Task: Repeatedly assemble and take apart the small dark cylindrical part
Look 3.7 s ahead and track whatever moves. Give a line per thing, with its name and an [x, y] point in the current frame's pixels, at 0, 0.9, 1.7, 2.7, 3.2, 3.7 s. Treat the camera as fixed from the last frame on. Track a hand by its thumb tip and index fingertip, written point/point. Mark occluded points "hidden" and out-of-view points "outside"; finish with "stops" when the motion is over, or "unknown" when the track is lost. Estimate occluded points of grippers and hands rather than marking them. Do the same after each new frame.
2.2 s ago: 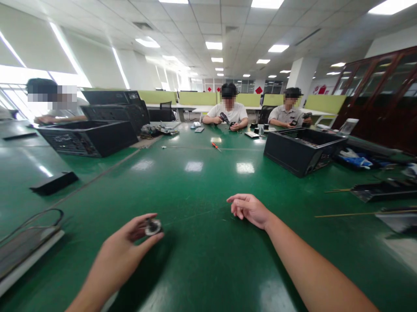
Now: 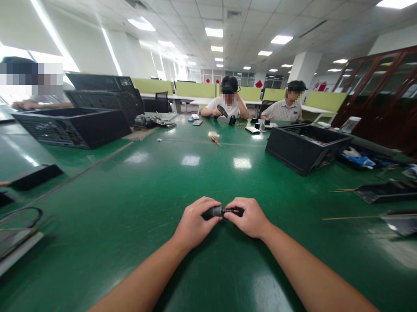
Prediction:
small dark cylindrical part with shaft: [218, 211] [217, 210] [214, 207] [158, 194] [123, 225] [33, 307]
left hand: [219, 215]/[222, 207] [218, 213]/[221, 205] [216, 211]/[218, 202] [163, 198]/[162, 191] unknown
right hand: [225, 216]/[224, 213] [227, 213]/[227, 213] [230, 210]/[231, 210] [243, 187]/[242, 192] [240, 194]/[239, 194] [238, 203]/[231, 206]

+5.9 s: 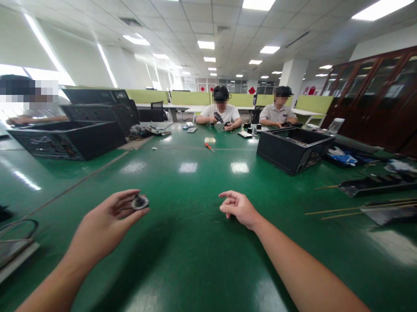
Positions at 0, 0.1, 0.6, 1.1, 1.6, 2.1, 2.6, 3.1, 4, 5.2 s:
small dark cylindrical part with shaft: hidden [172, 200] [203, 213] [204, 216] [205, 217] [204, 216] [204, 217] [204, 216] [201, 213] [197, 210]
small metal coil spring: hidden hidden [214, 213] [217, 216] [218, 216] [218, 215] [218, 216] [219, 215] [219, 211] [222, 211]
right hand: [220, 209]/[219, 198] [218, 213]/[218, 199] [214, 223]/[212, 207] [215, 224]/[211, 214] [214, 221]/[213, 219] [215, 221]/[213, 219] [215, 222]/[215, 219] [216, 220]/[216, 218] [218, 216]/[218, 215] [218, 215]/[219, 214]

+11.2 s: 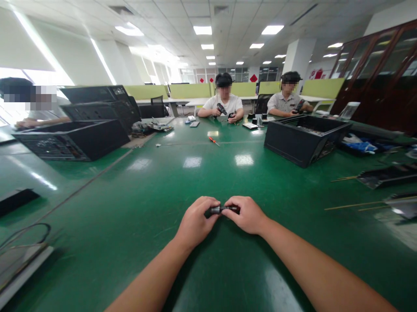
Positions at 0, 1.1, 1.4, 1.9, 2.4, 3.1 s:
right hand: [224, 212]/[225, 213] [226, 210]/[227, 211] [227, 210]/[227, 211] [227, 209]/[227, 209] [229, 208]/[229, 208] [231, 207]/[231, 208]

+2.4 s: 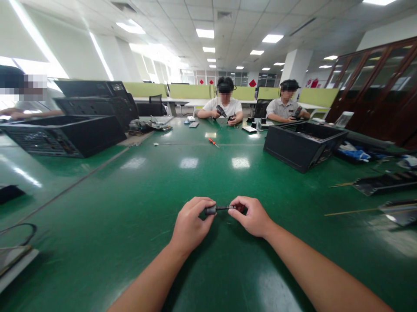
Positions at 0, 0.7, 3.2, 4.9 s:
small dark cylindrical part with shaft: [211, 210] [211, 209] outside hidden
small metal coil spring: [233, 207] [234, 207] [235, 225] hidden
left hand: [212, 211]/[215, 206] [212, 211]/[215, 206] [211, 260]/[213, 235] unknown
right hand: [230, 211]/[230, 211] [232, 210]/[231, 211] [237, 227]/[232, 226] [239, 204]/[232, 204]

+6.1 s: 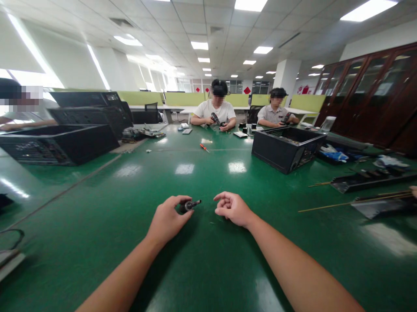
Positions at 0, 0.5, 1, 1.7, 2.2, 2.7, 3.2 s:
small dark cylindrical part with shaft: [188, 205] [197, 216] [199, 218] [200, 220] [199, 220] [198, 219] [196, 217]
small metal coil spring: [195, 204] [206, 216] [211, 216] stops
left hand: [192, 209]/[191, 200] [200, 221]/[204, 207] [203, 223]/[205, 209] [204, 224]/[207, 216] [203, 224]/[207, 216] [202, 223]/[206, 214] [201, 222]/[204, 212]
right hand: [215, 212]/[214, 201] [212, 224]/[208, 212] [209, 225]/[206, 216] [208, 224]/[208, 222] [208, 224]/[209, 222] [210, 222]/[210, 221] [212, 219]/[213, 219]

